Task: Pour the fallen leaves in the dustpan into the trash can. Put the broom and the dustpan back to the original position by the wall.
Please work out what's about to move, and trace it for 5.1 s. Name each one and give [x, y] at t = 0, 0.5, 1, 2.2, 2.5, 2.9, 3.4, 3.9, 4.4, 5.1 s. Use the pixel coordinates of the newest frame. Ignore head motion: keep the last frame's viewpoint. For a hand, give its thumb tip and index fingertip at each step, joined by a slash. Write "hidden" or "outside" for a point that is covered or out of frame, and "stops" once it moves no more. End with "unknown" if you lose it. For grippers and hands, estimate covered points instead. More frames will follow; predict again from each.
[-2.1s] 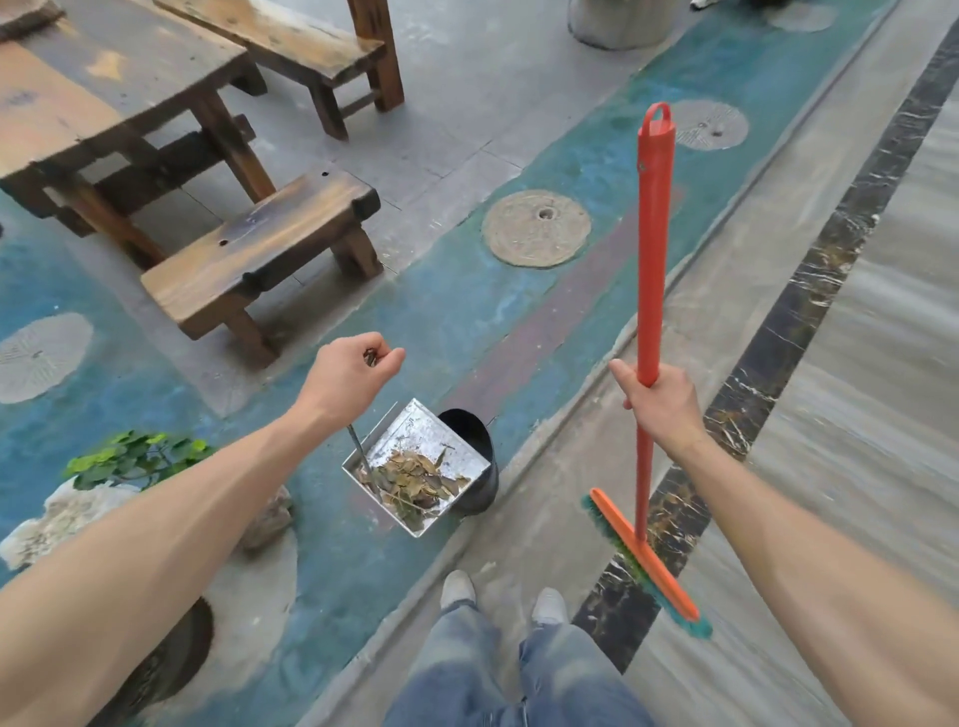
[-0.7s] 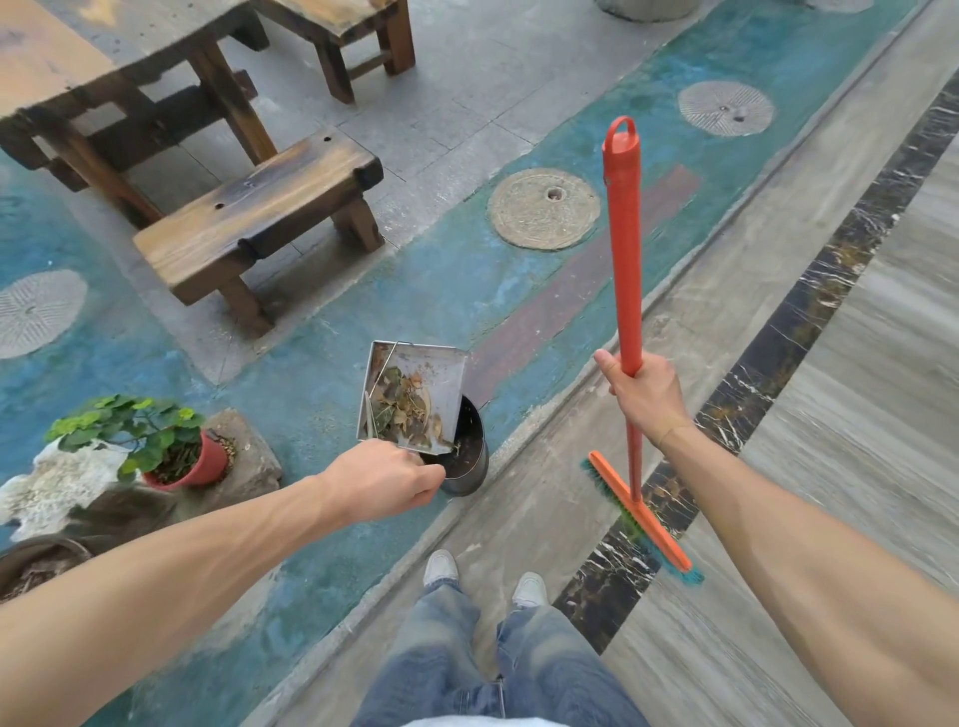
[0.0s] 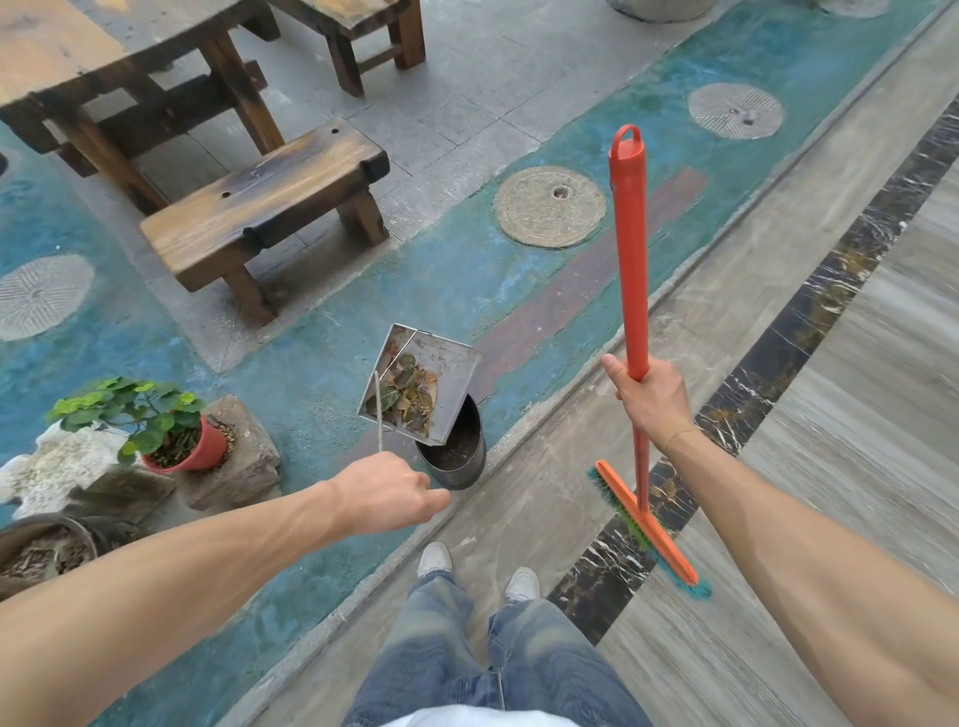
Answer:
long-handled metal dustpan: [418, 384] [420, 382] [419, 388] [426, 400] [423, 384] [421, 389] [428, 380] [431, 385] [440, 388] [561, 415]
red-handled broom: [638, 363] [630, 358] [632, 360] [628, 381] [628, 384] [635, 382] [634, 382] [635, 388] [638, 378] [764, 344]
pile of dry leaves: [406, 394] [417, 401] [426, 426] [464, 456] [464, 456] [464, 456] [464, 456] [464, 456] [464, 456] hidden
left hand: [392, 512]/[401, 499] [359, 534]/[389, 525] [359, 567]/[379, 560] [389, 593]/[411, 585] [415, 568]/[413, 571] [391, 565]/[411, 560] [379, 541]/[407, 536] [377, 525]/[399, 514] [415, 460]/[406, 455] [552, 253]/[559, 250]
right hand: [606, 353]/[625, 388] [596, 351]/[617, 384] [598, 353]/[618, 386] [595, 375]/[618, 407] [596, 378]/[617, 409] [601, 377]/[620, 410] [604, 373]/[621, 406] [603, 378]/[623, 415] [608, 366]/[621, 394] [742, 352]/[751, 359]

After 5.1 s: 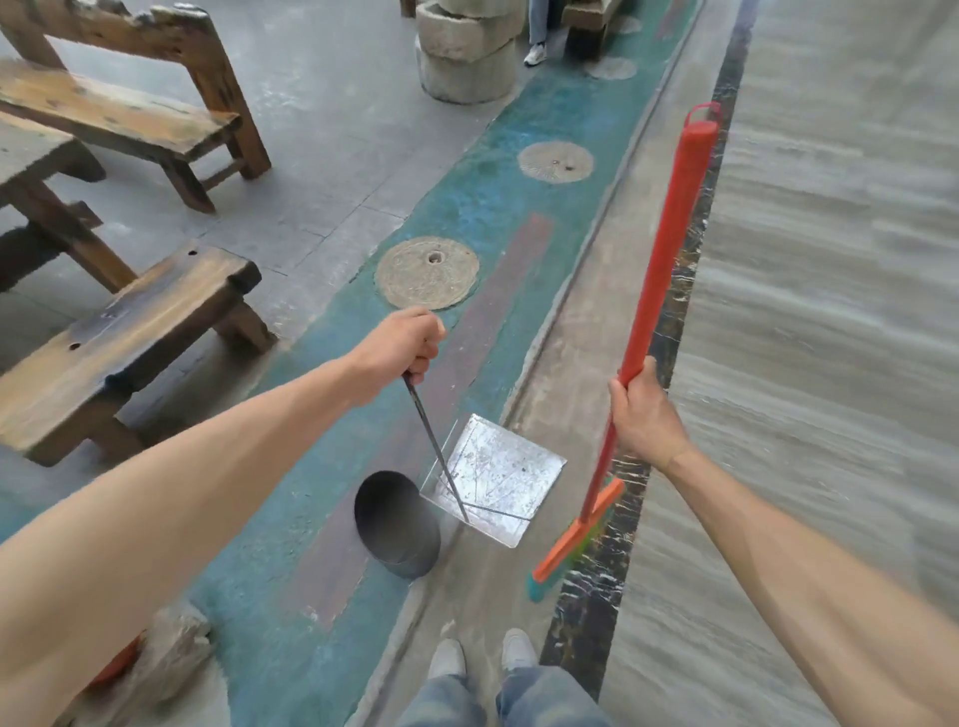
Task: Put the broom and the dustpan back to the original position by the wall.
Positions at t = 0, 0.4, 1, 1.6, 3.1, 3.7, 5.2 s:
long-handled metal dustpan: [493, 480] [569, 436] [767, 445] outside outside outside outside
red-handled broom: [634, 363] [842, 404] outside outside outside outside outside
left hand: [440, 338]/[445, 335] [614, 315]/[638, 316] [852, 294]/[862, 308] outside outside outside outside
right hand: [620, 374]/[629, 378] [816, 414]/[831, 419] outside outside outside outside outside

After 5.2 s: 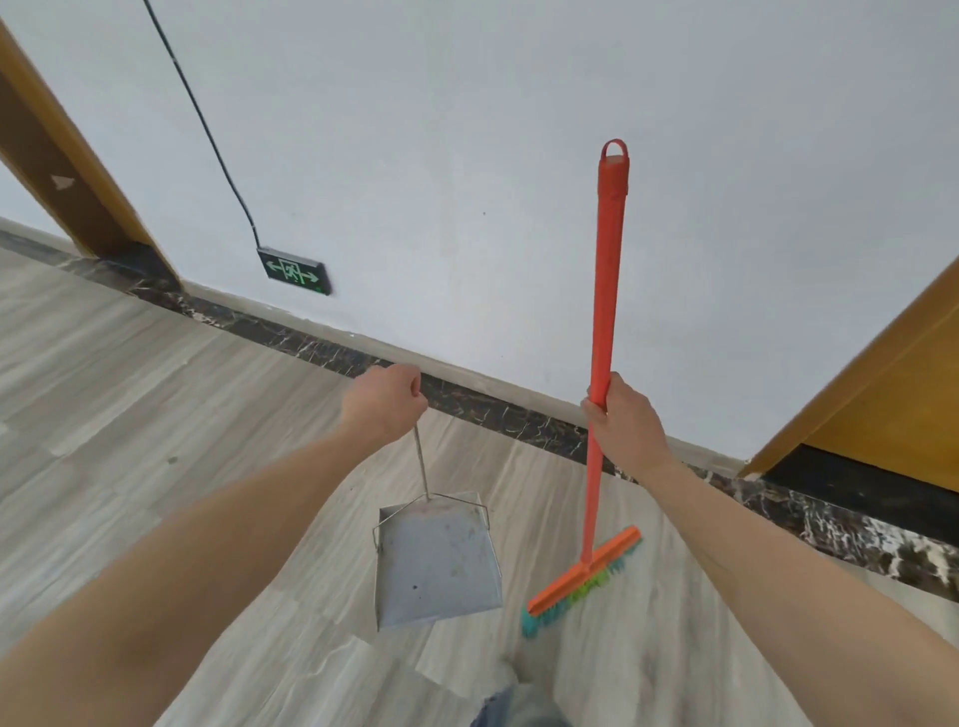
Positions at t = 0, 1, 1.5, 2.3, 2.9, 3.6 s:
long-handled metal dustpan: [436, 561] [438, 315] [454, 318] [457, 325] [446, 318] [446, 318]
red-handled broom: [599, 384] [530, 278] [520, 297] [515, 311] [479, 281] [474, 260]
left hand: [409, 392]/[407, 397] [443, 288]/[443, 286] [449, 296]/[449, 295] [460, 297]/[459, 295] [461, 269]/[468, 269] [472, 256]/[472, 258]
right hand: [588, 395]/[592, 396] [518, 287]/[518, 290] [506, 308]/[506, 310] [497, 319]/[498, 323] [463, 288]/[466, 296] [463, 275]/[469, 289]

